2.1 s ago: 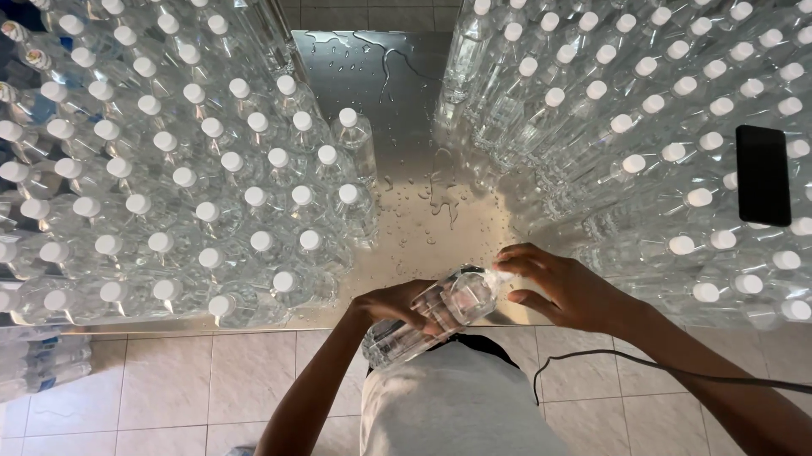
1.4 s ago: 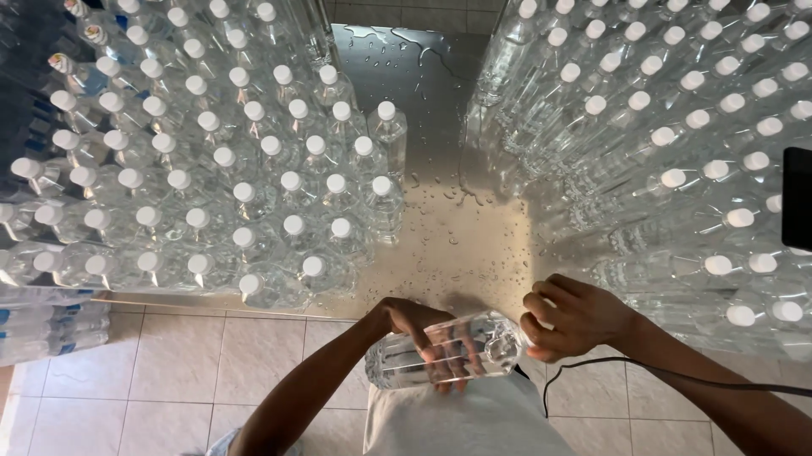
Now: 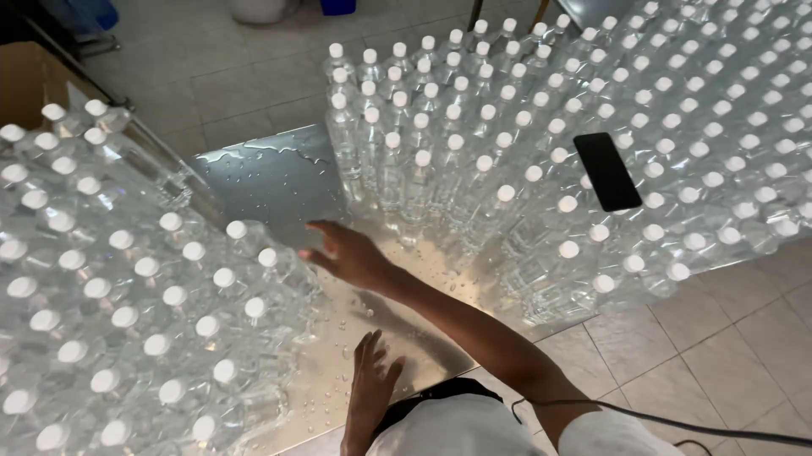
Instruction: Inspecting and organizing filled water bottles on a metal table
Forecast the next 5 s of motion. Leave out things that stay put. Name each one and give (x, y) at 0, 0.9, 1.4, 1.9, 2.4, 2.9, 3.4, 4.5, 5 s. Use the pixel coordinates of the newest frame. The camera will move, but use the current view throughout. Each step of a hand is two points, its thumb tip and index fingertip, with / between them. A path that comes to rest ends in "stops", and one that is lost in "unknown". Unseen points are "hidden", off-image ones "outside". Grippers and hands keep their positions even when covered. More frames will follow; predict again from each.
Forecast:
clear water bottle with white cap: (289, 275) (289, 275) (289, 275) (289, 275) (289, 275) (289, 275) (289, 275) (244, 151) (188, 123)
clear water bottle with white cap: (480, 232) (427, 349) (377, 394) (384, 428) (373, 379) (308, 363) (304, 317) (260, 181) (209, 154)
left hand: (401, 358)/(379, 331) (399, 370)/(422, 300) (378, 395)/(400, 362) (370, 411)/(404, 388) (388, 404)/(386, 345) (341, 364)/(289, 350) (330, 337)/(265, 330) (330, 281)/(314, 267) (322, 275)/(309, 263)
right hand: (305, 254)/(304, 225) (436, 303)/(440, 295) (415, 308)/(419, 314) (445, 379)/(440, 349) (420, 335)/(446, 354) (301, 361)/(297, 341) (316, 349)/(308, 280) (267, 221)/(277, 170) (215, 192)/(233, 147)

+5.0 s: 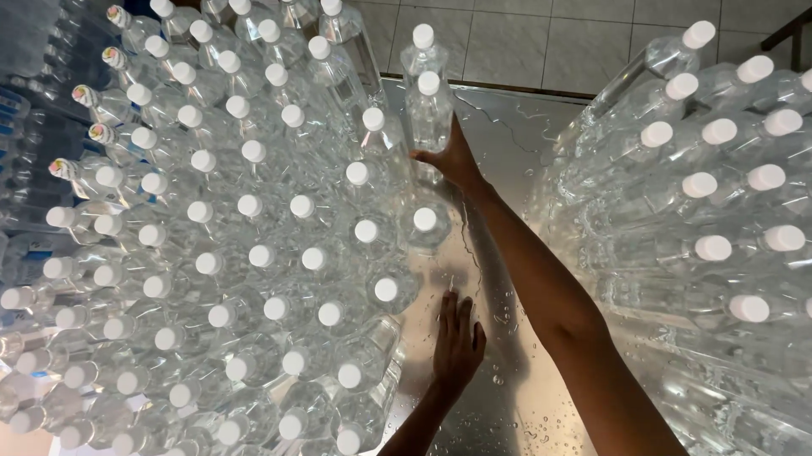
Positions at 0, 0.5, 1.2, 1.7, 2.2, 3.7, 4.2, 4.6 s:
clear water bottle with white cap: (422, 61) (384, 32) (384, 32) hidden hidden hidden hidden hidden
clear water bottle with white cap: (430, 120) (378, 80) stops
clear water bottle with white cap: (428, 228) (428, 228) (436, 147) (435, 73) stops
clear water bottle with white cap: (392, 290) (392, 290) (392, 290) (392, 290) (392, 290) (432, 109) (424, 111) (424, 111)
clear water bottle with white cap: (376, 241) (376, 241) (376, 241) (376, 241) (376, 241) (376, 241) (397, 142) (396, 144)
right hand: (408, 155)/(450, 103) (395, 143)/(422, 86) (422, 182)/(455, 145) (416, 129)/(457, 81) (384, 200)/(400, 138) (422, 157)/(451, 110) (397, 183)/(417, 159) (440, 253)/(446, 234)

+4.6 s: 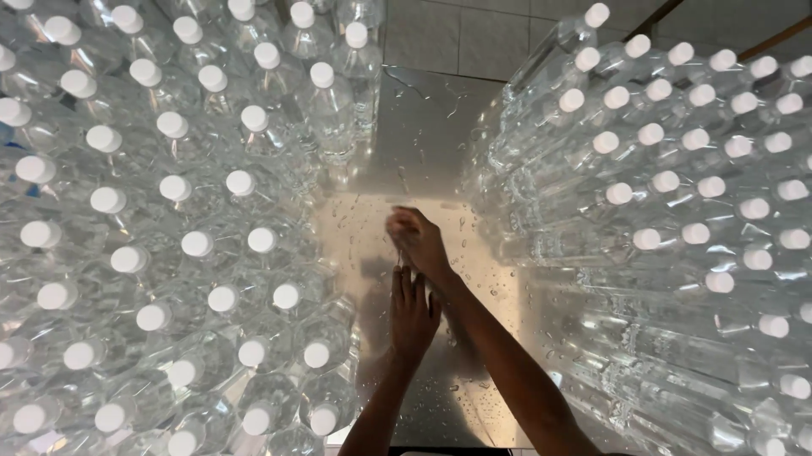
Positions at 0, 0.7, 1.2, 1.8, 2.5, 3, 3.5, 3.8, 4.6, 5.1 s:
clear water bottle with white cap: (539, 133) (539, 133) (545, 132) (526, 247) (506, 397) (588, 438) (622, 446) (616, 446) (486, 393) (447, 408)
clear water bottle with white cap: (556, 91) (556, 91) (557, 91) (545, 203) (508, 344) (588, 392) (619, 411) stops
clear water bottle with white cap: (584, 127) (584, 127) (582, 124) (578, 207) (550, 336) (595, 351) (612, 370) stops
clear water bottle with white cap: (561, 51) (561, 51) (586, 53) (561, 168) (519, 299) (592, 311) (590, 321) stops
clear water bottle with white cap: (605, 76) (605, 76) (608, 78) (600, 168) (559, 285) (625, 323) (644, 338) stops
clear water bottle with white cap: (567, 171) (567, 171) (571, 166) (560, 243) (550, 381) (631, 421) (662, 436) stops
clear water bottle with white cap: (575, 215) (575, 215) (575, 215) (587, 246) (591, 321) (633, 378) (663, 395) stops
left hand: (432, 292)/(421, 276) (492, 42)/(512, 47) (604, 82)/(606, 118) (629, 215)/(621, 227) (550, 274)/(558, 260) (567, 314)/(562, 293) (582, 394)/(587, 364) (582, 446)/(594, 411) (504, 441)/(481, 371) (446, 417)/(465, 403)
right hand: (388, 228)/(392, 209) (534, 439)/(520, 427) (563, 437)/(553, 435) outside/(549, 451) outside outside outside outside outside outside/(542, 443)

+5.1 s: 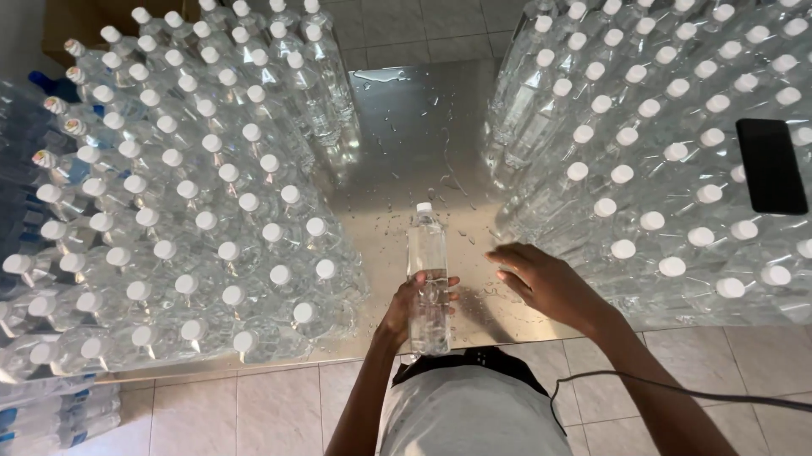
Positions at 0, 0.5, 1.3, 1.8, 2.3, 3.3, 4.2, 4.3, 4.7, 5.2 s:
clear water bottle with white cap: (429, 281) (457, 279) (476, 291) (465, 343) (465, 331) (379, 216) stops
clear water bottle with white cap: (584, 263) (584, 263) (584, 263) (584, 263) (584, 263) (577, 266) (445, 285) (442, 284) (458, 290) (459, 317)
left hand: (422, 274)/(443, 274) (450, 292)/(472, 278) (469, 322)/(486, 286) (434, 355)/(482, 372) (460, 359)/(483, 327) (404, 238)/(348, 235) (447, 267)/(462, 279) (447, 265)/(460, 275) (456, 298)/(476, 286) (456, 349)/(491, 320)
right hand: (499, 272)/(488, 256) (495, 202)/(469, 192) (517, 228)/(534, 219) (528, 317)/(532, 289) (532, 287)/(543, 301) (590, 255)/(607, 241) (519, 240)/(516, 222) (508, 242)/(504, 227) (496, 227)/(478, 222) (521, 279)/(513, 257)

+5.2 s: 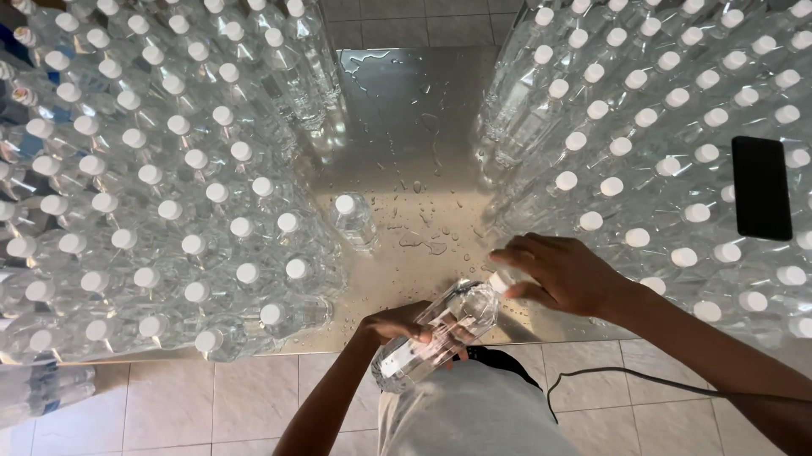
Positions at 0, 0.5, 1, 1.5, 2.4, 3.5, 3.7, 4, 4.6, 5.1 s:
clear water bottle with white cap: (438, 333) (438, 373) (424, 295) (362, 239) stops
clear water bottle with white cap: (553, 241) (553, 241) (553, 241) (553, 241) (487, 297) (451, 306) (445, 322) (442, 340) (434, 321) (382, 289)
left hand: (434, 362)/(473, 329) (445, 363)/(457, 343) (439, 317)/(429, 269) (390, 286)/(363, 280) (480, 332)/(485, 276) (448, 311)/(463, 309) (441, 324)/(468, 320) (424, 350)/(467, 347) (451, 345)/(443, 299) (403, 302)/(353, 285)
right hand: (505, 295)/(499, 269) (518, 338)/(516, 316) (475, 265)/(481, 278) (367, 262)/(363, 231) (507, 250)/(513, 230) (491, 240)/(471, 228) (488, 261)/(482, 251) (491, 279)/(508, 275) (495, 265)/(520, 289) (372, 291)/(370, 271)

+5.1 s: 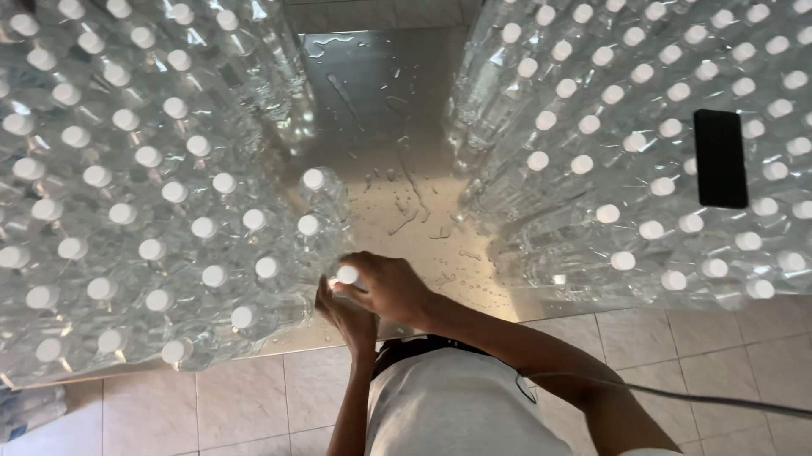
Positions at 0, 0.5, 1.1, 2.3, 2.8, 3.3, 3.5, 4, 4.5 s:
clear water bottle with white cap: (349, 286) (347, 237) stops
clear water bottle with white cap: (506, 193) (505, 197) (440, 298) (405, 350) (358, 291) (348, 262) stops
clear water bottle with white cap: (546, 195) (546, 195) (546, 195) (546, 195) (546, 195) (541, 195) (514, 213) (451, 283) (432, 283)
left hand: (380, 294)/(327, 280) (379, 280)/(356, 281) (426, 321)/(443, 276) (420, 355)/(420, 313) (389, 300)/(339, 272) (378, 260)/(321, 258) (379, 267)/(320, 264) (457, 302)/(471, 264) (444, 272)/(444, 274)
right hand: (344, 286)/(341, 266) (511, 163)/(535, 155) (476, 250)/(477, 232) (462, 275)/(480, 296) (498, 202)/(512, 211) (557, 169)/(575, 165) (534, 192)/(552, 183) (479, 215)/(475, 198) (483, 236)/(480, 219)

